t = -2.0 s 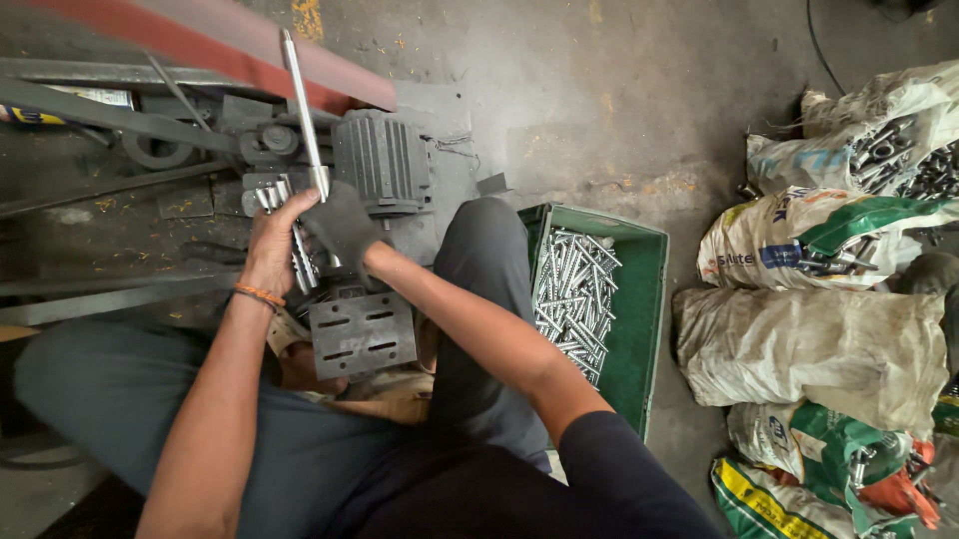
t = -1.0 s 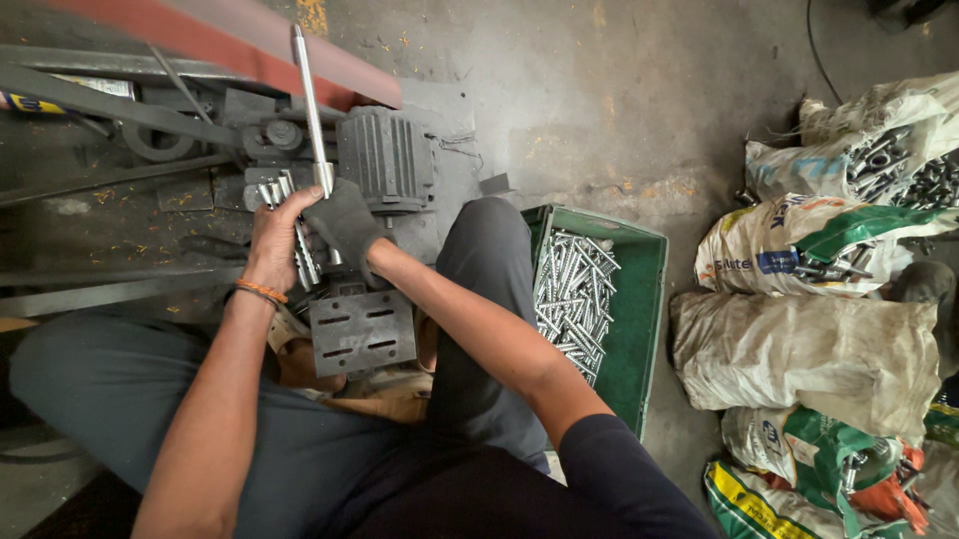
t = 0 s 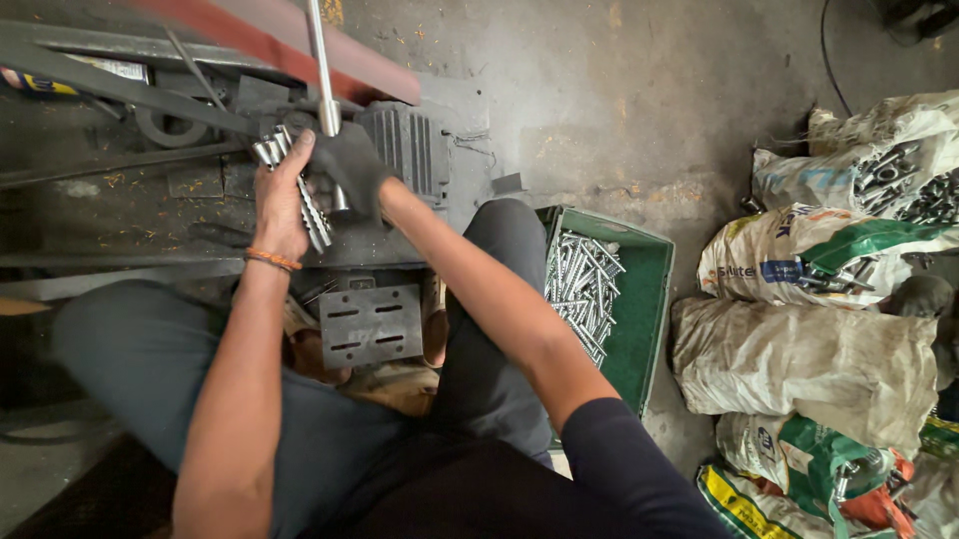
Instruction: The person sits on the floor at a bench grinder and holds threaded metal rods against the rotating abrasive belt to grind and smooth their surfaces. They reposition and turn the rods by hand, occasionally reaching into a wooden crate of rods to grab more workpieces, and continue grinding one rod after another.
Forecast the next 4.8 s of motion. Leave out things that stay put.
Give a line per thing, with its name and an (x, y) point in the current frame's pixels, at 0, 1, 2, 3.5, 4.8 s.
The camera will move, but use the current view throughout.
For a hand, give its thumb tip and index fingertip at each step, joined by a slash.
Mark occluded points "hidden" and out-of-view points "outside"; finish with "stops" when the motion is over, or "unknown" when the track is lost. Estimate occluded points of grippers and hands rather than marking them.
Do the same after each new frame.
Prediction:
steel holder rod with handle: (328, 111) (331, 74) (320, 105) (408, 307) (346, 155)
bunch of perforated metal tubes: (297, 187) (271, 187) (264, 183) (250, 159) (272, 176)
perforated metal tube: (319, 45) (331, 24) (315, 41) hidden hidden
perforated metal tube: hidden hidden hidden (268, 151) (329, 82)
left hand: (307, 134)/(306, 141) (287, 140)/(278, 159) (271, 136)/(271, 159) (214, 103)/(229, 107) (295, 137)/(290, 143)
right hand: (297, 137)/(297, 155) (296, 88)/(285, 98) (283, 117)/(286, 138) (408, 326)/(400, 327) (316, 169)/(327, 173)

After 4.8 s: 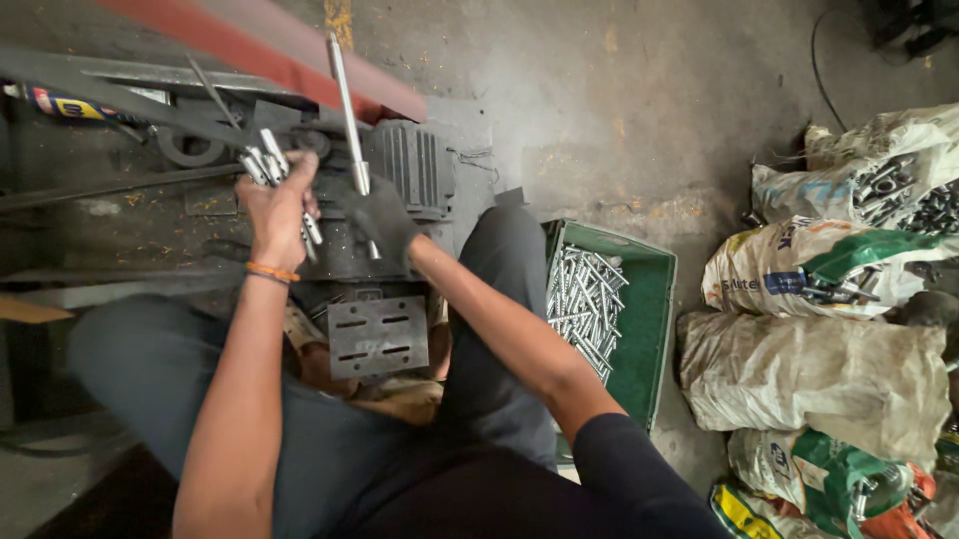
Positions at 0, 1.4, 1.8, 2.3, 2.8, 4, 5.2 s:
steel holder rod with handle: (360, 171) (341, 172) (340, 172) (344, 169) (346, 166) (340, 123) (338, 94)
bunch of perforated metal tubes: (288, 192) (301, 210) (299, 210) (301, 208) (301, 207) (294, 173) (313, 186)
perforated metal tube: (345, 102) (345, 108) (345, 109) (348, 106) (351, 103) (341, 62) (341, 43)
left hand: (311, 153)/(306, 159) (307, 173)/(320, 188) (301, 166)/(318, 192) (301, 163)/(323, 192) (303, 157)/(323, 188) (293, 118)/(306, 164) (310, 136)/(318, 160)
right hand: (331, 184)/(341, 189) (308, 196)/(332, 212) (306, 194)/(327, 213) (308, 192)/(323, 214) (312, 185)/(333, 205) (301, 141)/(326, 163) (303, 118)/(309, 133)

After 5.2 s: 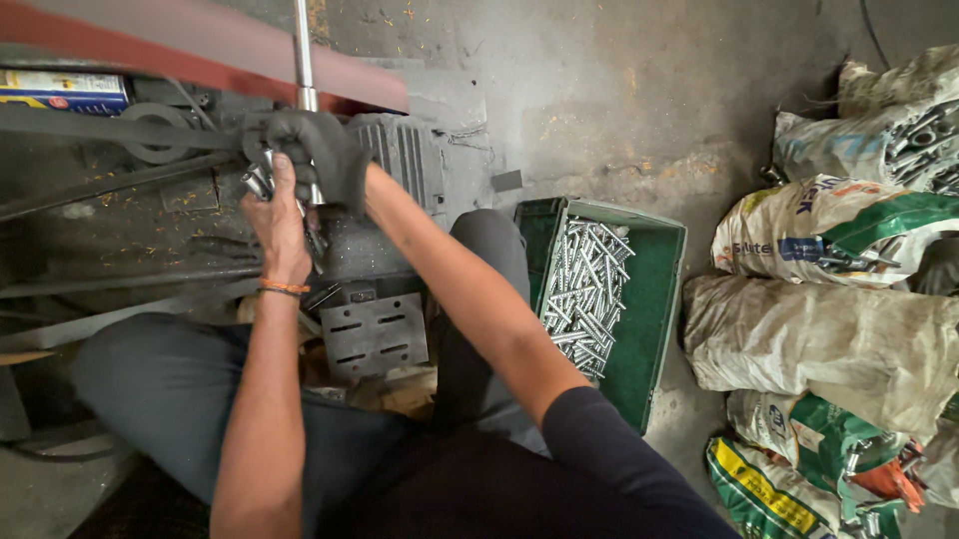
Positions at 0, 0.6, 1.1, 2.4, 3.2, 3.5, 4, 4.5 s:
steel holder rod with handle: (307, 97) (314, 92) (303, 94) (310, 94) (313, 93) (310, 95) (321, 146) (354, 186)
bunch of perforated metal tubes: (291, 202) (291, 200) (285, 203) (285, 201) (287, 200) (286, 200) (311, 264) (353, 300)
perforated metal tube: (303, 36) (313, 30) (296, 29) (308, 34) (312, 30) (305, 32) (305, 68) (329, 118)
left hand: (280, 148)/(294, 171) (291, 148)/(296, 170) (292, 149)/(295, 172) (296, 151)/(298, 180) (297, 151)/(301, 180) (295, 152)/(299, 180) (313, 205)/(322, 221) (359, 247)/(356, 262)
right hand: (270, 129)/(278, 146) (263, 144)/(262, 144) (260, 150)/(258, 135) (261, 131)/(262, 139) (273, 139)/(268, 138) (273, 137)/(263, 133) (295, 202)/(290, 185) (333, 234)/(345, 242)

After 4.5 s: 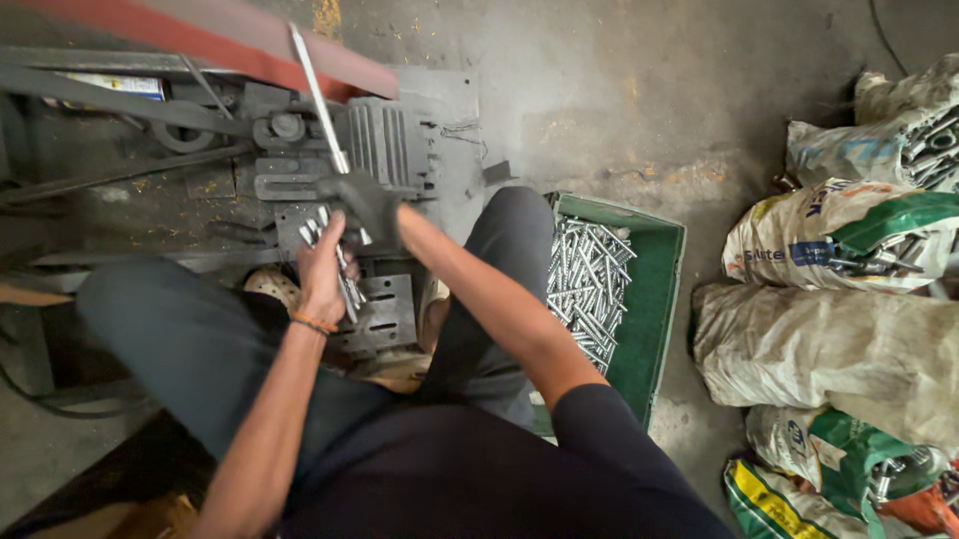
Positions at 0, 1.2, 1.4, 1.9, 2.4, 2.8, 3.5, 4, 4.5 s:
steel holder rod with handle: (339, 157) (410, 288) (407, 285) (365, 199) (324, 158) (325, 162) (315, 143) (299, 91) (279, 64)
bunch of perforated metal tubes: (333, 262) (223, 153) (237, 162) (285, 203) (249, 199) stops
perforated metal tube: hidden (244, 109) (259, 113) (332, 128) (309, 88) (311, 92) (298, 69) (288, 32) (267, 10)
left hand: (340, 212)/(338, 227) (211, 66)/(234, 101) (236, 78)/(252, 110) (320, 159)/(305, 176) (242, 130)/(253, 164) (240, 134)/(252, 169) (233, 133)/(250, 164) stops
right hand: (318, 200)/(330, 210) (424, 306)/(417, 326) (419, 299)/(410, 322) (346, 224)/(341, 204) (302, 173)/(316, 185) (302, 176)/(314, 186) (293, 162)/(303, 183) (268, 108)/(279, 124) (248, 84)/(253, 99)

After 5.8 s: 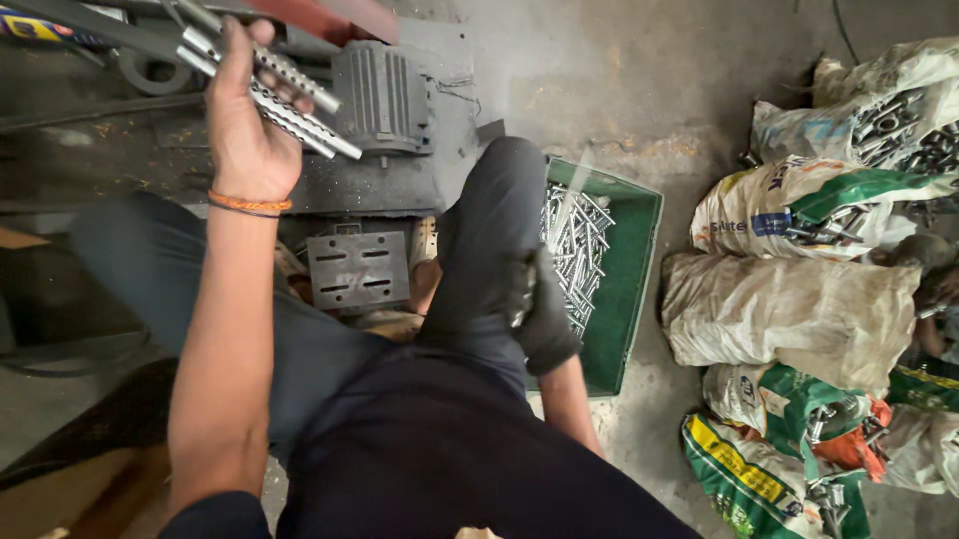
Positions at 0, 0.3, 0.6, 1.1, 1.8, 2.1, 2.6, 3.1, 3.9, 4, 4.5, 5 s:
steel holder rod with handle: (551, 247) (454, 243) (446, 245) (388, 172) (328, 108) (325, 106) (320, 100) (315, 101) (302, 91) (301, 90) (292, 82) (287, 60)
bunch of perforated metal tubes: (267, 99) (268, 92) (276, 97) (326, 147) (233, 104) (239, 108) (238, 105) (283, 144) (273, 133) (274, 134) (266, 127) (255, 107)
perforated metal tube: (270, 60) (277, 46) (283, 49) (349, 89) (311, 28) (308, 27) (304, 21) (299, 19) (290, 8) (289, 7) outside outside
left hand: (224, 26)/(262, 39) (230, 11)/(269, 34) (252, 9)/(284, 43) (350, 88)/(371, 110) (208, 32)/(231, 52) (166, 36)/(231, 56) (249, 49)/(241, 77) (286, 72)/(302, 95) (261, 65)/(297, 90) (271, 67)/(300, 89) (266, 62)/(280, 69) (258, 42)/(272, 47)
right hand: (546, 251)/(524, 267) (460, 257)/(446, 256) (448, 258)/(442, 262) (368, 196)/(368, 193) (302, 121)/(311, 136) (298, 119)/(311, 133) (294, 115)/(304, 128) (283, 109)/(287, 129) (271, 98)/(281, 120) (270, 92)/(275, 114) (260, 87)/(268, 110) (247, 63)/(255, 91)

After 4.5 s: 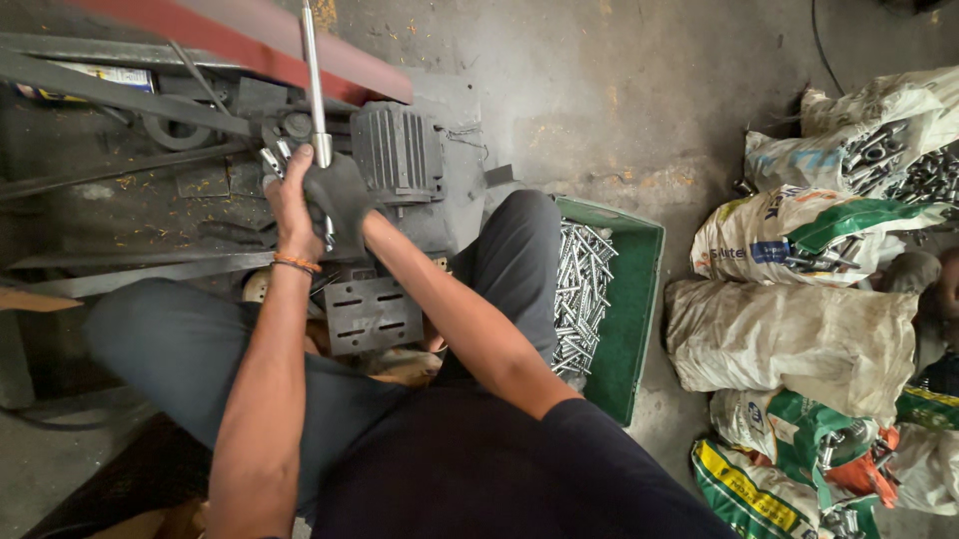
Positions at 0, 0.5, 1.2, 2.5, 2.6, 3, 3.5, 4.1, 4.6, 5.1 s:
steel holder rod with handle: (321, 145) (317, 127) (316, 107) (300, 67) (300, 66) (302, 66) (303, 67) (305, 68) (305, 71) (295, 85)
bunch of perforated metal tubes: (298, 192) (288, 173) (286, 153) (267, 140) (268, 140) (266, 139) (267, 141) (268, 141) (269, 143) (266, 159)
perforated metal tube: (313, 70) (312, 53) (312, 36) (295, 8) (297, 7) (300, 5) (303, 5) (305, 6) (305, 10) (288, 12)
left hand: (302, 134)/(312, 137) (294, 116)/(305, 116) (287, 91)/(302, 109) (260, 79)/(282, 119) (261, 78)/(279, 120) (264, 80)/(283, 110) (263, 79)/(280, 122) (265, 82)/(279, 123) (268, 86)/(284, 124) (254, 105)/(273, 109)
right hand: (292, 153)/(297, 171) (281, 132)/(286, 156) (280, 122)/(286, 140) (259, 96)/(252, 93) (259, 97)/(254, 96) (265, 104)/(258, 108) (262, 103)/(258, 100) (259, 100)/(251, 93) (262, 103)/(250, 96) (251, 116)/(246, 110)

